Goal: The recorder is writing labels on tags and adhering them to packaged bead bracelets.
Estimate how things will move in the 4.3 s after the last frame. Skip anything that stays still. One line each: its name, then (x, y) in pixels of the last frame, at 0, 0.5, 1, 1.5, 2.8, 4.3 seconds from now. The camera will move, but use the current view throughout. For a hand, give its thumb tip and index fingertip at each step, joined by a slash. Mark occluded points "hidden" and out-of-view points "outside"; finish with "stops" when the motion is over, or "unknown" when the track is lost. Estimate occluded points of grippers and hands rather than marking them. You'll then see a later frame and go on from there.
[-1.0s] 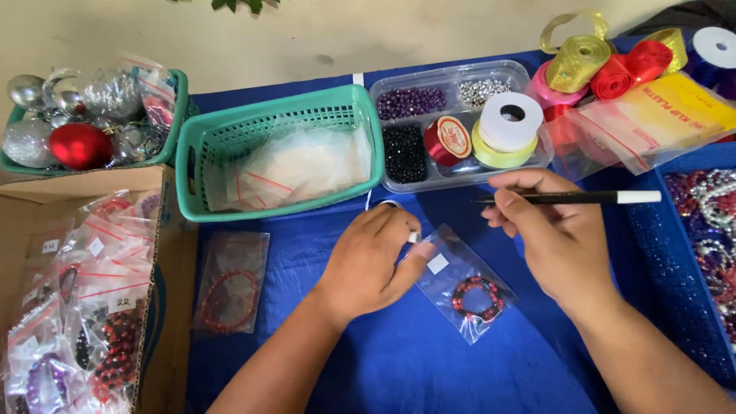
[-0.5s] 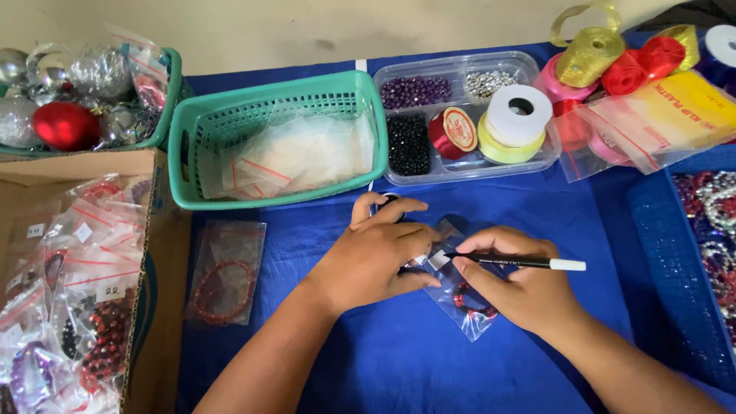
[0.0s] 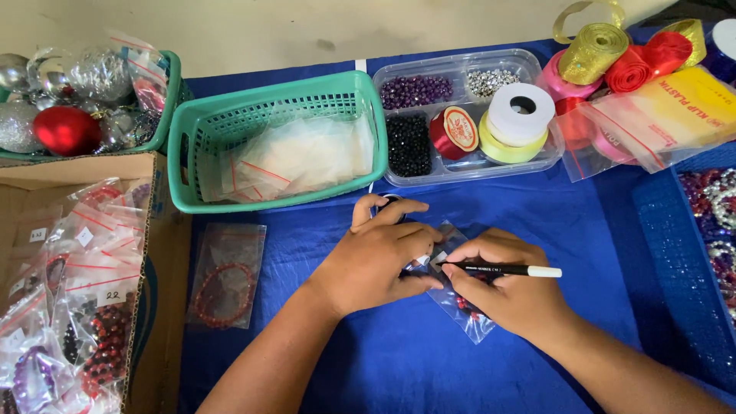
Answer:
black marker pen with white end: (501, 268) (510, 265) (506, 264) (530, 252) (526, 264) (481, 223)
white marker cap: (422, 260) (424, 260) (428, 259) (433, 243) (450, 256) (424, 213)
left hand: (436, 291)/(438, 245) (439, 291)/(439, 245) (440, 285)/(439, 244) (429, 259)/(438, 240) (438, 268)/(450, 253) (430, 268)/(396, 258)
right hand: (449, 272)/(453, 265) (457, 265)/(463, 261) (456, 264)/(461, 261) (467, 252)/(472, 249) (458, 269)/(459, 254) (464, 273)/(479, 236)

